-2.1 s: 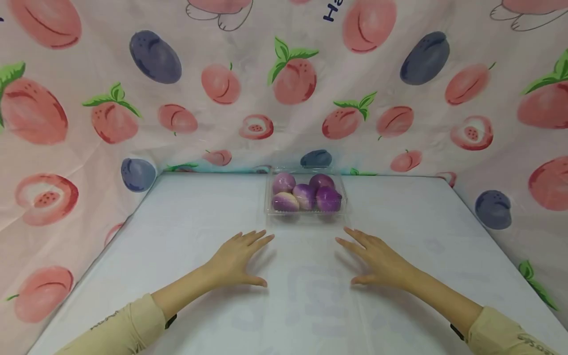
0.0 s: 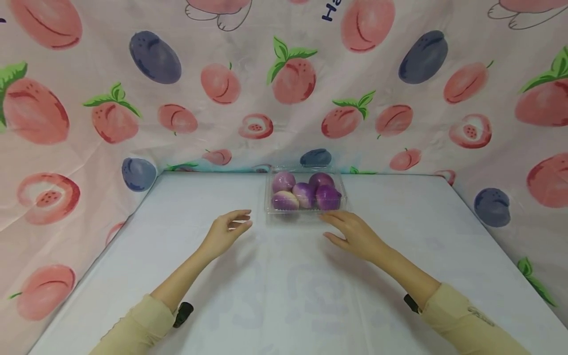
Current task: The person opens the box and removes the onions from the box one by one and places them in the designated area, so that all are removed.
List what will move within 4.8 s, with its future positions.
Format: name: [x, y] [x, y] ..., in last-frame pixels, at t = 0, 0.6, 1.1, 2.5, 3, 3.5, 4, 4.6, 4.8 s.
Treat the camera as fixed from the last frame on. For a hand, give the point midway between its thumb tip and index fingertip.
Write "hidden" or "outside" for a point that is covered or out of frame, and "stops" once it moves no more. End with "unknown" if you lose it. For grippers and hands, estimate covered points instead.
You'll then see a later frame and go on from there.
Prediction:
left hand: [253, 217] [259, 209] [260, 208] [269, 207] stops
right hand: [322, 226] [307, 213] [287, 206] [269, 208] [271, 209] [273, 206] [270, 209] [278, 208] [290, 208]

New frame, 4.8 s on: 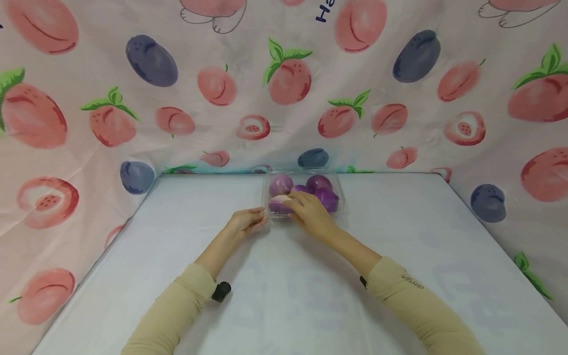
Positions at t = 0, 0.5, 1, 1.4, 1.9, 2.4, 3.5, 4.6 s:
left hand: [269, 211] [269, 222] [294, 222] [305, 218] [306, 215] [306, 215] [304, 217] [301, 224]
right hand: [287, 208] [330, 212] [346, 213] [346, 211] [343, 207] [345, 211] [345, 200] [347, 189]

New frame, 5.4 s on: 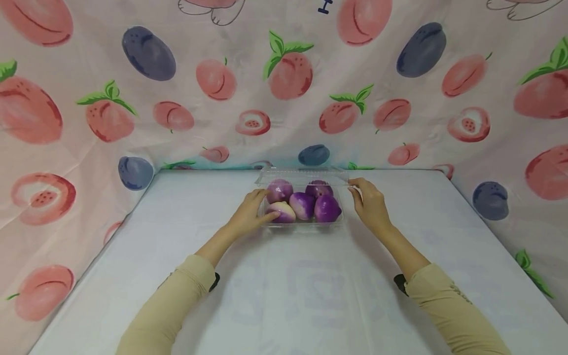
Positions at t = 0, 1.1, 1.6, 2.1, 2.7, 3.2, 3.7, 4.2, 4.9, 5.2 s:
clear plastic clamshell box: [303, 198] [305, 203] [305, 208] [304, 206] [305, 209] [307, 213] [307, 215] stops
left hand: [276, 202] [278, 210] [279, 218] [277, 218] [279, 225] stops
right hand: [350, 185] [354, 184] [356, 180] [349, 161] [341, 166] [344, 181] [340, 187] [341, 188] [342, 199] [345, 217]

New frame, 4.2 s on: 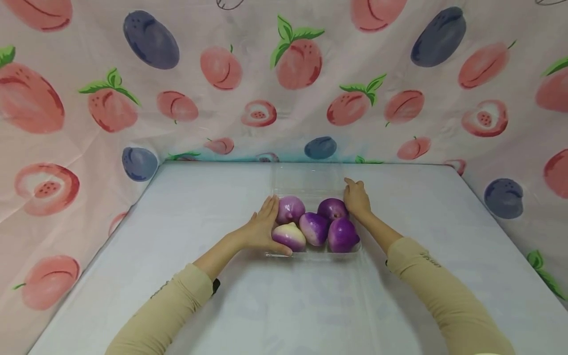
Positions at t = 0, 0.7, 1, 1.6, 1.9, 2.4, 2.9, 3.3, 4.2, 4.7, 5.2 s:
deep purple onion: [343, 236] [343, 236] [343, 236] [352, 240] [351, 240] [350, 241] [350, 244] [353, 243] [360, 239] [372, 240] [374, 224]
right hand: [348, 183] [350, 195] [352, 214] [348, 227] [346, 227] [343, 231] [343, 230] [344, 226] [349, 216] [355, 213] [368, 203]

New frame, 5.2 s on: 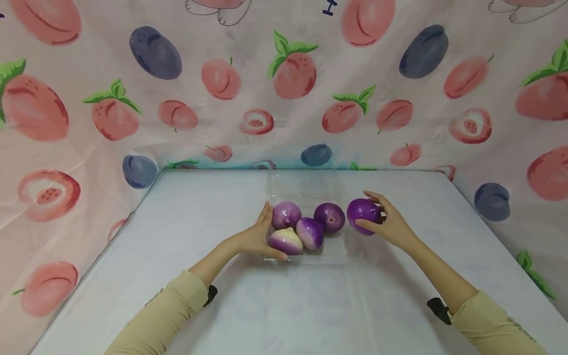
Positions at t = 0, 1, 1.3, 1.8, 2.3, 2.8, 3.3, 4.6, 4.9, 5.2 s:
deep purple onion: [364, 216] [368, 203] stops
right hand: [362, 206] [366, 198] [364, 197] [363, 197] [361, 198] [361, 197] [362, 195] [343, 205] [330, 216] [326, 223]

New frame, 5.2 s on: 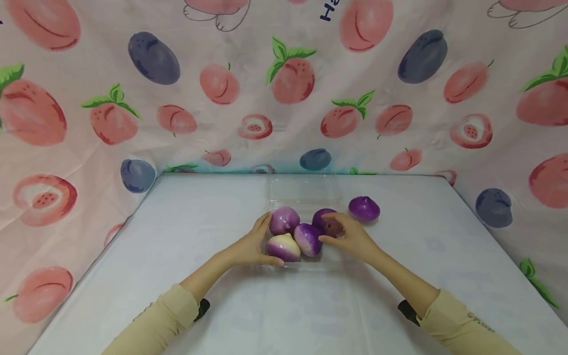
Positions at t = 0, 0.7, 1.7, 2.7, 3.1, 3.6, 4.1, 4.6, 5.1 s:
purple and white onion: [308, 240] [309, 239] [310, 238] [326, 232] [337, 227] [356, 216] [378, 214] [386, 217] [397, 214]
right hand: [324, 228] [313, 236] [312, 234] [329, 230] [341, 225] [357, 214] [377, 209] [387, 212] [397, 207]

